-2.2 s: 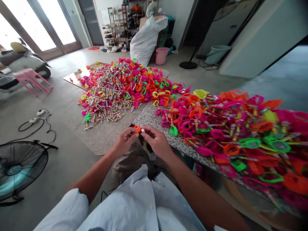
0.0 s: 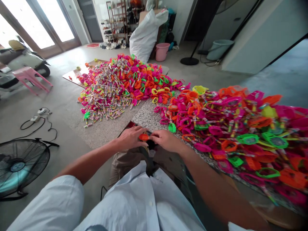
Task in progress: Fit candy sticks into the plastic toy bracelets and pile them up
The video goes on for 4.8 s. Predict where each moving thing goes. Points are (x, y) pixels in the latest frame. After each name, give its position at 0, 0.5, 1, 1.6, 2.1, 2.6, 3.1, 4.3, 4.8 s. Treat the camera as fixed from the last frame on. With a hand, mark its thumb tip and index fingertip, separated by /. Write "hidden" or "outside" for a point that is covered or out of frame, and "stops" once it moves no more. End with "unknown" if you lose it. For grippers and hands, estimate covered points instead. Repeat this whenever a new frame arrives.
orange plastic toy bracelet: (143, 137) (232, 89) hidden hidden hidden hidden hidden hidden hidden
pink plastic toy bracelet: hidden hidden hidden (111, 112) (111, 123) (113, 127) (115, 128) (139, 133) (138, 136)
yellow candy stick: hidden hidden hidden hidden hidden hidden (133, 110) (146, 132) (146, 134)
left hand: (147, 142)/(148, 133) (121, 111)/(122, 109) unknown
right hand: (151, 135)/(153, 140) (234, 88)/(229, 89) (149, 103)/(148, 105) (138, 102)/(141, 102) (137, 103)/(140, 104) unknown

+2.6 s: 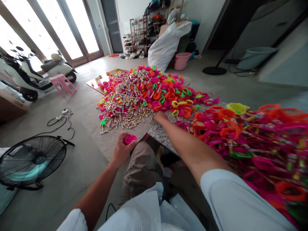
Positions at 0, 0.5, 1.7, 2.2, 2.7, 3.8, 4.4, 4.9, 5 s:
pink plastic toy bracelet: (130, 139) (132, 142) (160, 153) (159, 156) (163, 156) hidden hidden hidden hidden
yellow candy stick: hidden (151, 122) (170, 154) (170, 157) (175, 157) hidden hidden hidden hidden
pink plastic toy bracelet: hidden hidden hidden hidden hidden hidden hidden (142, 104) (137, 109)
left hand: (137, 141)/(130, 136) (140, 142)/(135, 143) (163, 155)/(161, 153) (164, 160)/(159, 158) (168, 164)/(164, 154) (137, 121)/(139, 119) (160, 107)/(159, 105) (145, 105)/(142, 108) (140, 111)/(138, 113)

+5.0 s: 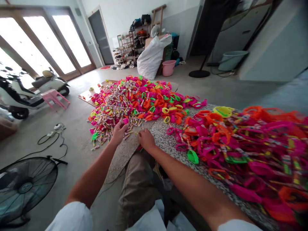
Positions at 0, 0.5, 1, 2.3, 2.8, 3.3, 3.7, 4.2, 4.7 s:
pink plastic toy bracelet: (126, 121) (133, 155) (147, 165) (145, 168) (152, 173) (155, 178) (155, 182) (157, 182) (294, 100)
yellow candy stick: (138, 133) (141, 155) (155, 165) (160, 178) (165, 181) (168, 177) (168, 179) (169, 179) (222, 149)
left hand: (129, 123)/(127, 125) (135, 162)/(135, 157) (145, 161)/(143, 167) (147, 167)/(147, 169) (152, 171)/(153, 171) (160, 182)/(159, 178) (163, 186)/(159, 183) (164, 188)/(161, 185) (133, 143)/(132, 136)
right hand: (139, 135)/(139, 136) (143, 157)/(144, 155) (156, 171)/(151, 160) (156, 181)/(156, 174) (159, 180)/(159, 178) (164, 176)/(164, 177) (164, 178)/(165, 180) (164, 178)/(164, 181) (288, 110)/(288, 105)

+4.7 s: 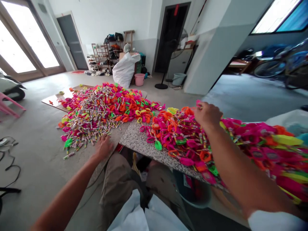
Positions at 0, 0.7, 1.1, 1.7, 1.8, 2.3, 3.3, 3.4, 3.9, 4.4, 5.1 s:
yellow candy stick: (172, 133) (201, 107) stops
orange plastic toy bracelet: hidden hidden hidden (114, 135) (108, 137) (101, 145) (122, 148) (122, 149) (125, 154) (127, 154) (129, 157)
blue candy stick: hidden hidden hidden hidden hidden hidden (131, 150) (131, 151) (135, 153) (137, 155) (139, 156)
left hand: (113, 143)/(111, 137) (115, 135)/(113, 132) (115, 136)/(113, 132) (114, 137)/(116, 138) (110, 138)/(110, 140) (106, 147)/(104, 148) (125, 153)/(125, 150) (126, 153)/(126, 151) (130, 156)/(126, 156) (132, 158)/(128, 155) (135, 160)/(130, 157)
right hand: (197, 108)/(197, 105) (147, 114)/(148, 115) (137, 123)/(138, 120) (115, 134)/(114, 135) (113, 136)/(111, 136) (120, 130)/(121, 129) (129, 153)/(125, 150) (130, 153)/(126, 151) (133, 155)/(129, 153) (136, 157)/(132, 155) (137, 158)/(134, 156)

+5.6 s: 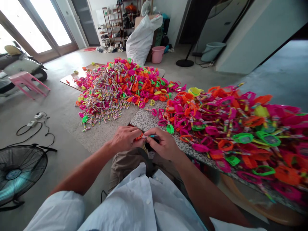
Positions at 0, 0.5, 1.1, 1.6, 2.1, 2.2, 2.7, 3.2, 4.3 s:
orange plastic toy bracelet: (139, 137) (141, 133) (147, 136) outside hidden hidden hidden hidden hidden
blue candy stick: (150, 136) (152, 133) (160, 134) hidden hidden hidden hidden hidden hidden
pink plastic toy bracelet: (141, 104) (141, 104) (141, 104) (141, 104) (141, 104) (141, 104) (141, 104) (141, 106) (113, 124)
left hand: (144, 139)/(138, 140) (147, 137)/(145, 129) (151, 137)/(150, 137) unknown
right hand: (147, 139)/(144, 136) (149, 135)/(147, 134) (155, 135)/(152, 133) outside outside (307, 80)/(295, 94) (152, 108)/(150, 108) (145, 104)/(143, 103) (126, 108)/(128, 111)

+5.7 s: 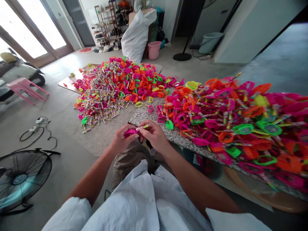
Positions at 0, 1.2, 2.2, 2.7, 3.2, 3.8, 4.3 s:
pink plastic toy bracelet: (131, 133) (135, 136) (141, 143) outside hidden hidden hidden
yellow candy stick: (142, 128) (146, 135) (151, 140) hidden hidden hidden hidden
yellow plastic toy bracelet: (139, 104) (139, 104) (139, 104) (139, 104) (139, 104) (131, 110) (124, 116)
left hand: (139, 135)/(137, 131) (142, 139)/(141, 137) (148, 144)/(147, 144) (126, 126)/(125, 121) (124, 114)/(126, 110) (129, 113)/(132, 110) (123, 120)/(125, 114)
right hand: (138, 129)/(140, 128) (143, 137)/(143, 135) (149, 144)/(148, 141) outside (198, 90)/(195, 91) (137, 108)/(136, 108) (127, 106)/(127, 108)

